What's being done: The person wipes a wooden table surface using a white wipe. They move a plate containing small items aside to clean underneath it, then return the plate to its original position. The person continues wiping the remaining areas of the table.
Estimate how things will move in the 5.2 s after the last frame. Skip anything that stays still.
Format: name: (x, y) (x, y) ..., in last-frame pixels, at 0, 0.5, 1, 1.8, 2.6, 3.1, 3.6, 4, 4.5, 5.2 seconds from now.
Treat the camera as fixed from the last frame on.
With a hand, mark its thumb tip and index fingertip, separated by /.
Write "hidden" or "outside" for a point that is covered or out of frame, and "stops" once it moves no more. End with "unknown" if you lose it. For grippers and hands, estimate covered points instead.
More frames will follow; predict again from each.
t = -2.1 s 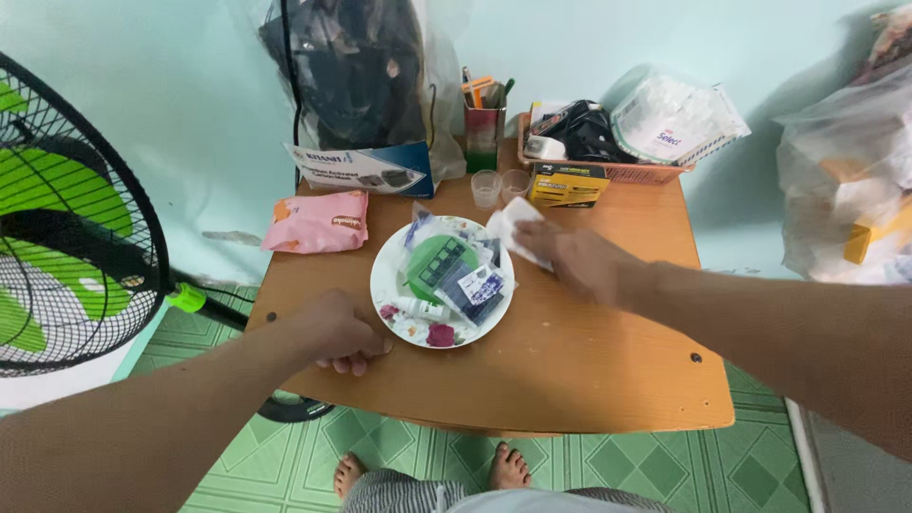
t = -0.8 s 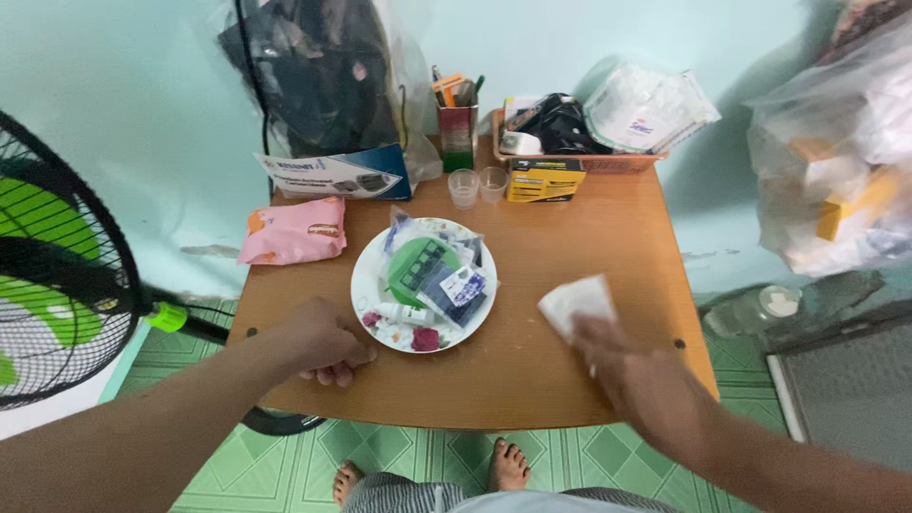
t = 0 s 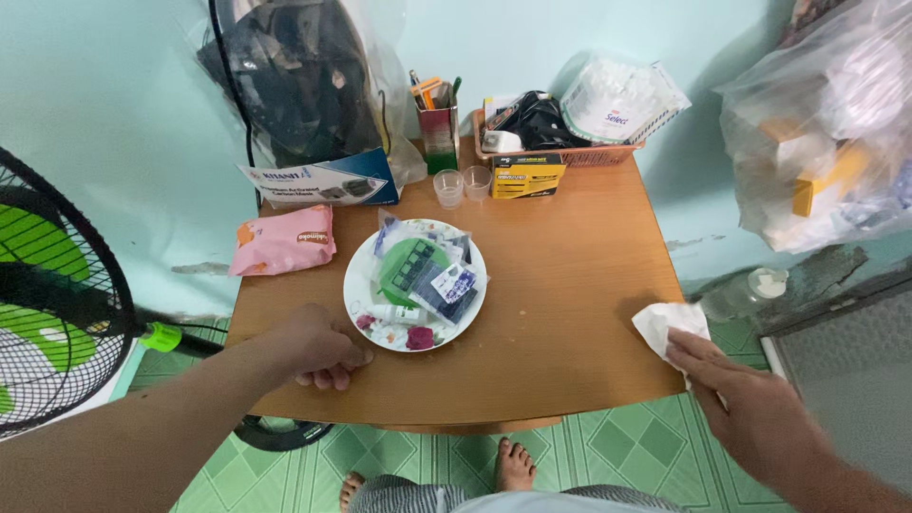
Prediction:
white wipe: (671, 329) (657, 338) (688, 317) (557, 324) (547, 316) (480, 340) (464, 357) (550, 357) (685, 350) (620, 191)
left hand: (367, 359)/(356, 368) (366, 359)/(353, 370) (363, 357)/(361, 363) (363, 361)/(352, 373) (366, 366)/(354, 375) (356, 366)/(342, 373) (368, 364)/(340, 375) (366, 372)/(339, 381) (362, 379)/(376, 360) (366, 370)/(349, 375)
right hand: (689, 388)/(669, 348) (676, 396)/(659, 352) (681, 376)/(676, 338) (592, 372)/(559, 338) (577, 377)/(544, 344) (518, 404)/(475, 367) (463, 429)/(458, 382) (531, 403)/(534, 373) (658, 380)/(664, 364) (616, 222)/(608, 211)

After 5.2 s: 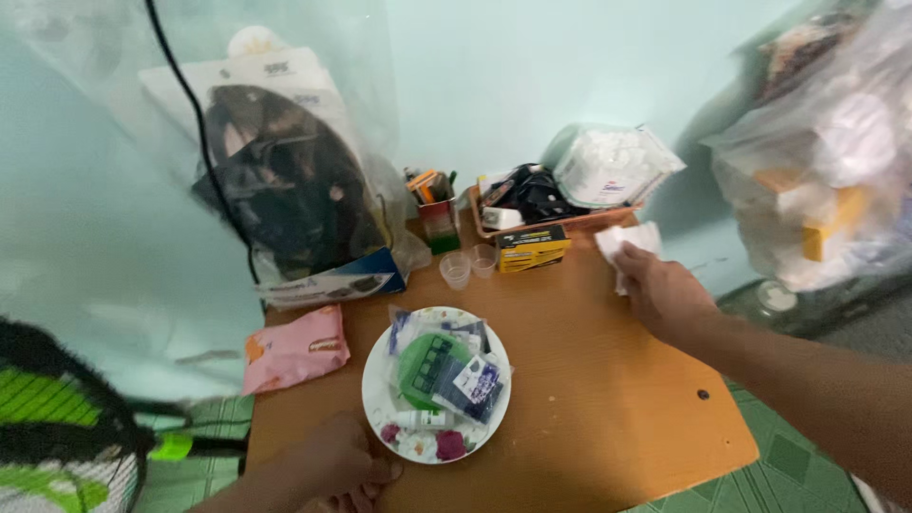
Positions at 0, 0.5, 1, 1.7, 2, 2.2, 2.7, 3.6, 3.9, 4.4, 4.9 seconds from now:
white wipe: (628, 245) (584, 282) (578, 340) (578, 354) (551, 368) (567, 379) (539, 380) (556, 314) (550, 311) (559, 346) (613, 328)
left hand: (396, 470)/(378, 478) (388, 464)/(388, 452) (393, 446)/(390, 439) (417, 447)/(411, 440) (401, 443)/(394, 456) (389, 456)/(375, 481) (381, 454)/(368, 478) (379, 380)/(373, 406) (494, 356)/(489, 360) (546, 352)/(566, 341) (604, 317)/(608, 315)
right hand: (629, 277)/(618, 266) (599, 322)/(581, 292) (602, 394)/(573, 356) (591, 408)/(572, 373) (563, 424)/(550, 381) (558, 437)/(549, 384) (555, 447)/(551, 397) (577, 355)/(559, 322) (576, 356)/(553, 316) (849, 447)/(833, 438) outside

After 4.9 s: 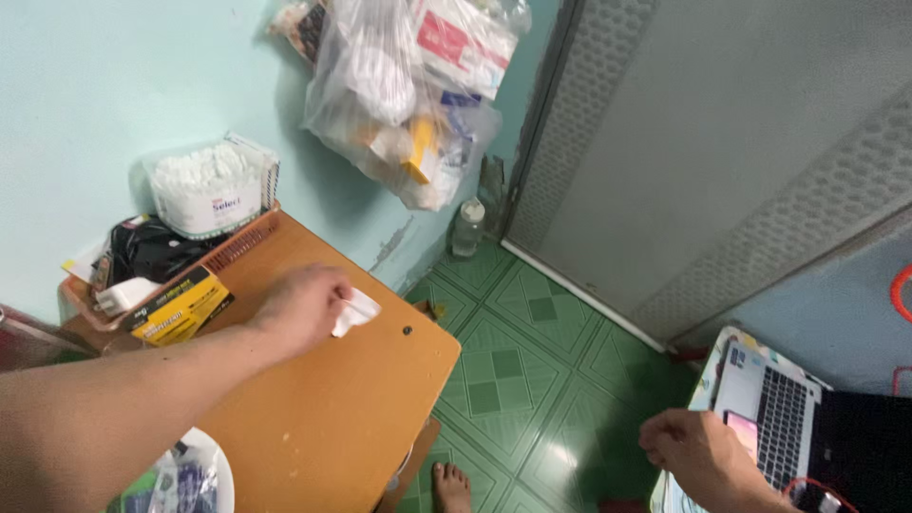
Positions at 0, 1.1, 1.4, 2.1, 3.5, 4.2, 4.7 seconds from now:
white wipe: (352, 308) (352, 305) (381, 302) (435, 326) (294, 231) (327, 324) (354, 262)
left hand: (338, 304)/(340, 300) (333, 299)/(337, 299) (366, 297)/(370, 294) (434, 316)/(429, 314) (325, 251)/(297, 235) (370, 370)/(341, 323) (398, 303)/(373, 274)
right hand: (656, 431)/(647, 438) (582, 361)/(565, 366) (586, 359)/(569, 363) (587, 352)/(570, 359) (586, 357)/(571, 365) (579, 352)/(567, 360) (577, 350)/(561, 359)

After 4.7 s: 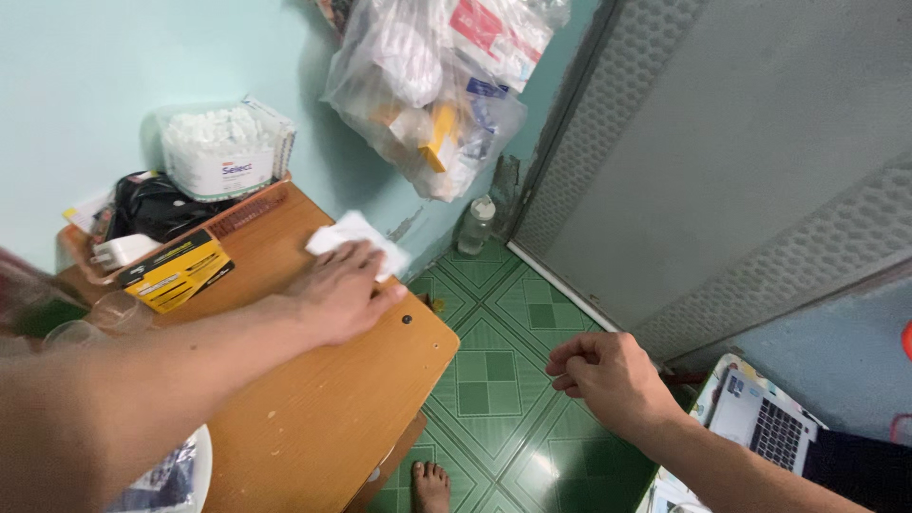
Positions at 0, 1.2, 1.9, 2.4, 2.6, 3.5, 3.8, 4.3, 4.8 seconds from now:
white wipe: (358, 242) hidden hidden hidden hidden (425, 292) (434, 293) (463, 353) (467, 352)
left hand: (396, 289)/(376, 257) (394, 250)/(363, 249) (357, 204)/(325, 200) (363, 204)/(331, 200) (380, 246)/(351, 240) (461, 354)/(437, 354) (448, 357)/(447, 354) (459, 338)/(446, 334) (440, 315)/(435, 305)
right hand: (573, 360)/(555, 367) (588, 389)/(571, 391) (596, 382)/(579, 383) (600, 383)/(582, 382) (573, 366)/(554, 366) (519, 351)/(504, 354) (524, 359)/(505, 362) (524, 363)/(504, 365) (446, 321)/(440, 302)

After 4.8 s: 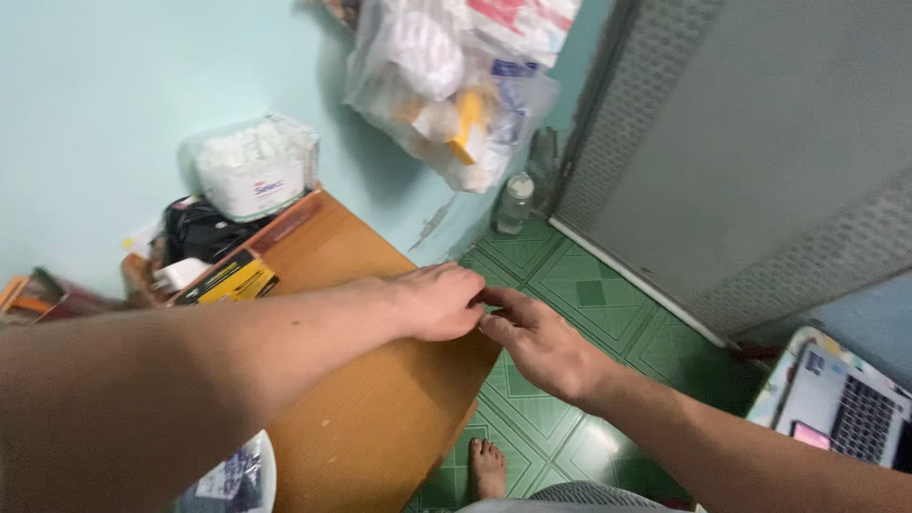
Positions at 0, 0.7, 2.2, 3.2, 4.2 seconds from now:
white wipe: (507, 346) (513, 345) (393, 221) (352, 183) (358, 186)
left hand: (477, 311)/(470, 301) (376, 379)/(341, 402) (389, 378)/(373, 373) (387, 374)/(361, 357) (383, 374)/(356, 359)
right hand: (484, 321)/(475, 299) (505, 323)/(510, 326) (395, 237)/(402, 233) (346, 174)/(326, 173) (367, 183)/(340, 182)

